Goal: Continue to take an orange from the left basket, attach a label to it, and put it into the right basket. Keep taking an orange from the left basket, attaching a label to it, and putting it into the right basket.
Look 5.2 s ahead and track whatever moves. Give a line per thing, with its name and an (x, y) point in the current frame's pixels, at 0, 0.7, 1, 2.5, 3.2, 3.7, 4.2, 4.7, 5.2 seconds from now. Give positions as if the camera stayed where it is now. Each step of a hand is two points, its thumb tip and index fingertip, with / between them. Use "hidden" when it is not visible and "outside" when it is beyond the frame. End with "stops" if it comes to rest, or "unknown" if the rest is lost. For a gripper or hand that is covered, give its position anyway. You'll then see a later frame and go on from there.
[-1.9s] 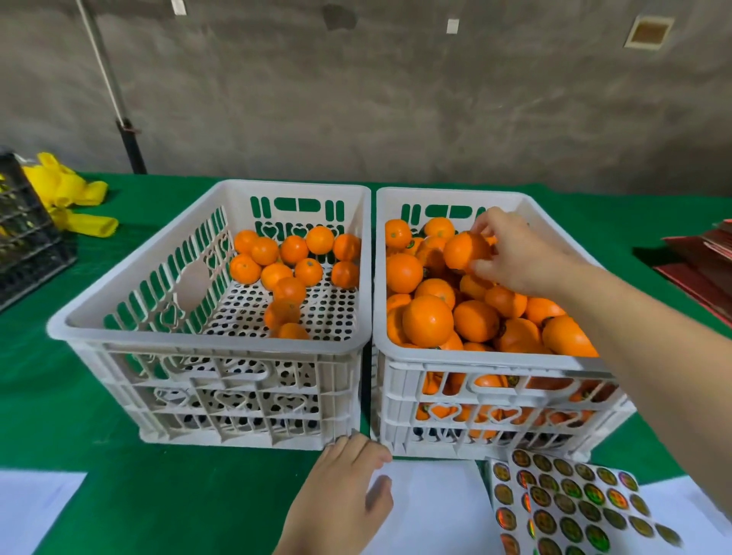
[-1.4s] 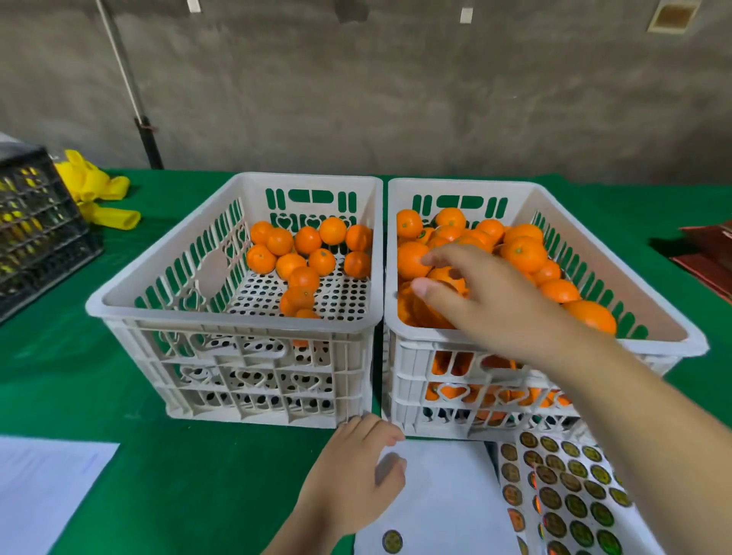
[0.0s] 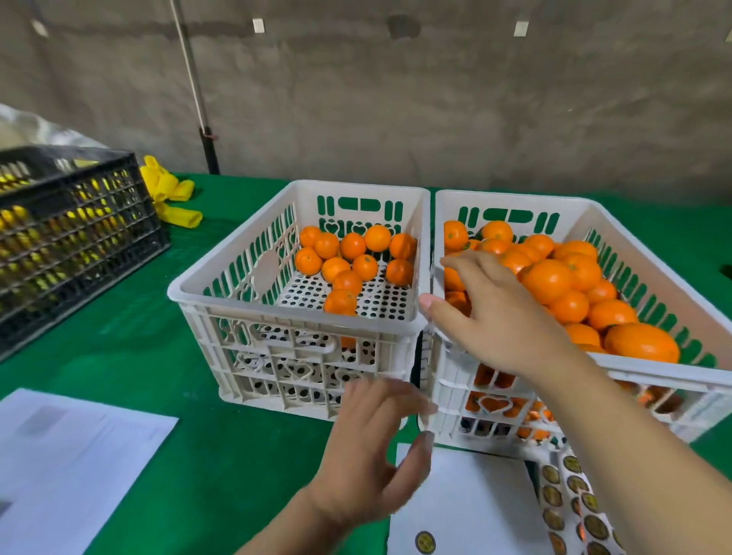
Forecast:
orange: (348, 341) (363, 279) (367, 261) (426, 436) (424, 437) (424, 439) (421, 442) (423, 412) (479, 308)
round holographic sticker: (426, 542) (426, 542) (426, 542) (426, 542) (425, 534) (451, 449) hidden hidden hidden
right hand: (428, 292)/(444, 256) (435, 294)/(451, 250) (436, 292)/(451, 258) (413, 550)/(417, 504) (419, 533)/(413, 506) (450, 448)/(449, 449) (425, 453)/(440, 431) (416, 443)/(422, 376) (478, 308)/(488, 284)

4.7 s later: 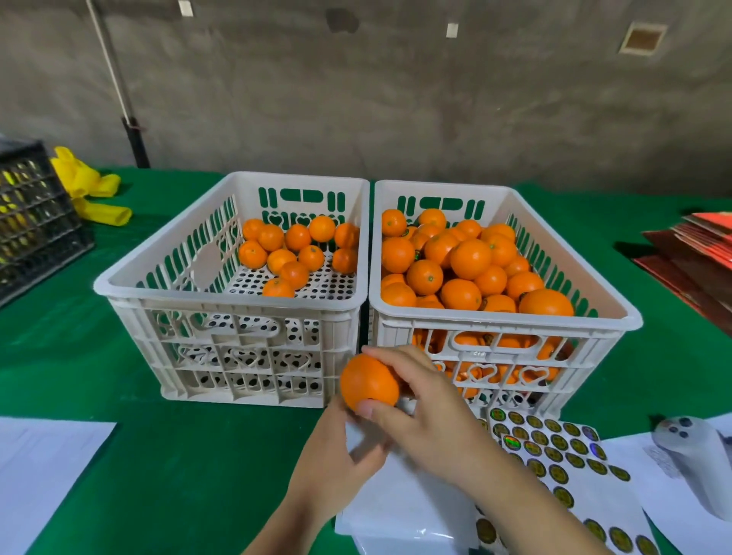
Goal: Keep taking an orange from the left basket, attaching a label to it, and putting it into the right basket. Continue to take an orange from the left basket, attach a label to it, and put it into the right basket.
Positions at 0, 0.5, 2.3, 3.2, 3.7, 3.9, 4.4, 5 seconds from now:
orange: (368, 385) (419, 287) (434, 291) stops
orange: (278, 291) (278, 291) (309, 283) (360, 421) (349, 417) (357, 431) (380, 446) (349, 425)
partly used sticker sheet: (568, 498) (568, 498) (568, 498) (568, 498) (568, 498) (568, 498) (570, 520) (434, 487)
left hand: (392, 437)/(367, 391) (378, 431)/(373, 410) (300, 296)/(316, 273) (375, 448)/(360, 406) (363, 442)/(346, 400) (368, 456)/(355, 410) (387, 477)/(379, 432) (354, 432)/(348, 406)
right hand: (358, 405)/(360, 346) (412, 285)/(421, 263) (409, 268)/(420, 240) (414, 386)/(424, 337) (392, 510)/(389, 455) (396, 514)/(392, 452) (537, 536)/(534, 471) (377, 536)/(384, 447)

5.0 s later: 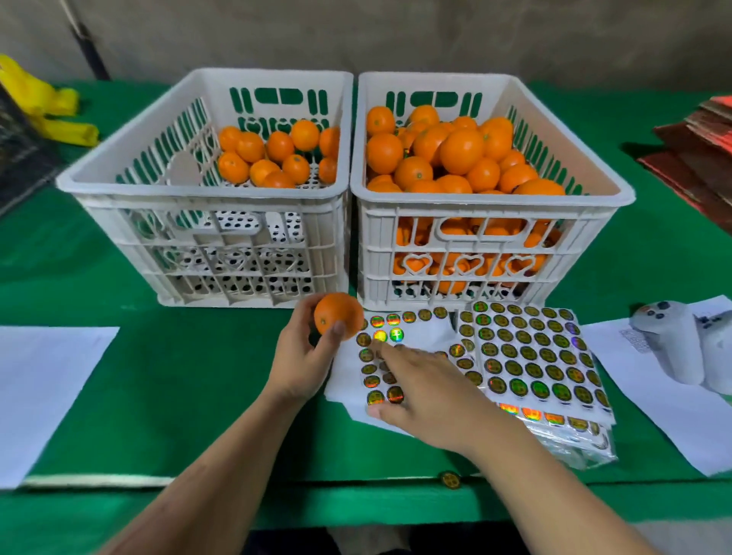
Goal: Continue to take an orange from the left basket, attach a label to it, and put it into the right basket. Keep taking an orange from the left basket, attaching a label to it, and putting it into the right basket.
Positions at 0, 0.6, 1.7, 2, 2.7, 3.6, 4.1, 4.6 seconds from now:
orange: (339, 316) (354, 329) (361, 331) (366, 336) stops
partly used sticker sheet: (414, 352) (393, 370) (395, 359) (400, 361) (407, 362) stops
left hand: (342, 319)/(336, 298) (344, 319)/(353, 328) (359, 325)/(359, 320) (366, 335)/(362, 319) (373, 349)/(366, 323) stops
right hand: (366, 402)/(372, 334) (379, 360)/(384, 331) (380, 352)/(381, 347) (383, 354)/(384, 350) (383, 353)/(384, 344) (387, 348)/(385, 351) (379, 364)/(392, 356) (392, 347)/(391, 350)

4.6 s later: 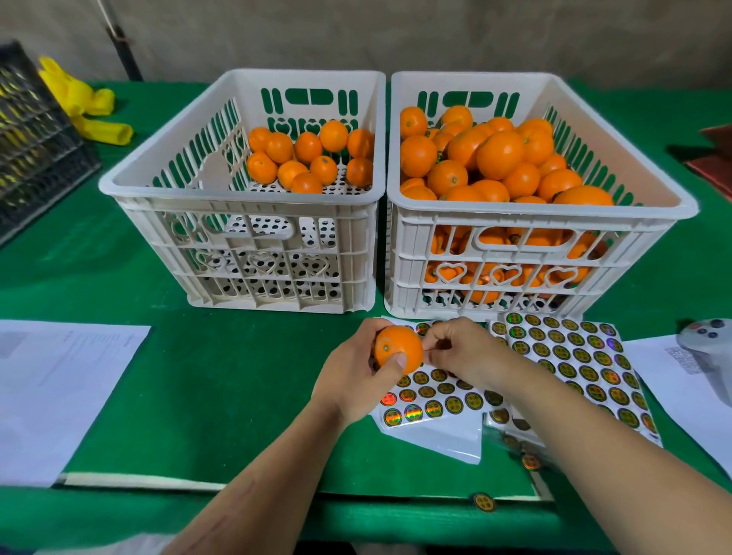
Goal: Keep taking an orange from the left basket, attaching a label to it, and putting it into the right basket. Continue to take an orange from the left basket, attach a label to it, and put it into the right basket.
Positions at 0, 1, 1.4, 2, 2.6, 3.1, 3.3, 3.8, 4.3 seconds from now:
orange: (398, 349) (396, 347) (397, 335) (524, 183) hidden hidden hidden hidden hidden
orange: (305, 185) (305, 185) (305, 185) (305, 185) (305, 185) (305, 185) (314, 168) (340, 114) (375, 286)
partly used sticker sheet: (430, 375) (415, 373) stops
left hand: (404, 358)/(395, 331) (405, 351)/(395, 329) (388, 330)/(391, 324) (394, 337)/(395, 320) (377, 231)/(389, 220) unknown
right hand: (421, 357)/(420, 360) (417, 360)/(403, 322) (393, 363)/(400, 302) (523, 170)/(513, 172) (418, 158)/(427, 116) (431, 155)/(437, 119) (430, 151)/(438, 115) (429, 151)/(440, 117) (435, 153)/(445, 130)

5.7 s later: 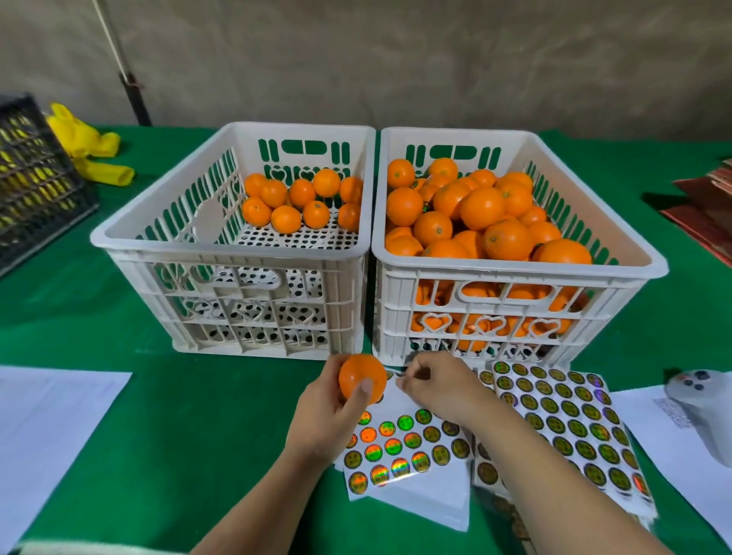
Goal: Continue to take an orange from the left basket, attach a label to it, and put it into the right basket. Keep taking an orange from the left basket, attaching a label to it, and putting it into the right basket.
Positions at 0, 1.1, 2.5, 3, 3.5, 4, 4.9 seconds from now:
orange: (361, 379) (370, 385) (374, 396) stops
partly used sticker sheet: (400, 429) (403, 433) (403, 445) (402, 449) stops
left hand: (370, 378)/(363, 360) (378, 391)/(368, 367) (382, 406)/(372, 378) (382, 402)/(371, 374) (384, 404)/(372, 376) (384, 405)/(371, 376) (385, 408)/(376, 385)
right hand: (396, 377)/(408, 386) (406, 377)/(410, 384) (408, 387)/(409, 391) (398, 404)/(409, 394) (399, 395)/(407, 391) (412, 380)/(412, 386) (395, 433)/(375, 381)

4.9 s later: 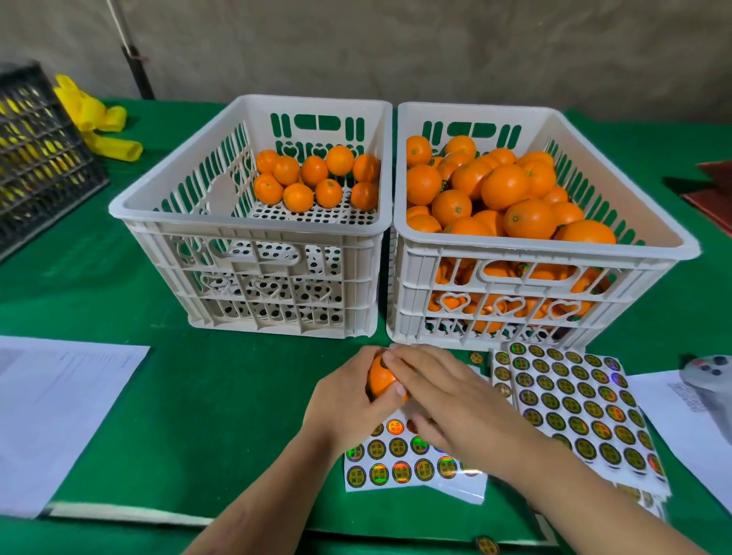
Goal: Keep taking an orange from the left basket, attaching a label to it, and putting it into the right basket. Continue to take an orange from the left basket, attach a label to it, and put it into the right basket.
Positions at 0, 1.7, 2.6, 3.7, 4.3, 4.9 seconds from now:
orange: (387, 375) (477, 207) stops
orange: (286, 170) (286, 170) (415, 334) (419, 372) stops
left hand: (402, 385)/(392, 362) (326, 177)/(320, 170) (439, 366)/(403, 296) (431, 393)/(413, 348) (434, 397)/(415, 350) (427, 392)/(410, 349)
right hand: (411, 409)/(393, 358) (471, 189)/(484, 153) (489, 207)/(496, 180) (435, 391)/(444, 380) (444, 362)/(447, 377) (438, 371)/(438, 365)

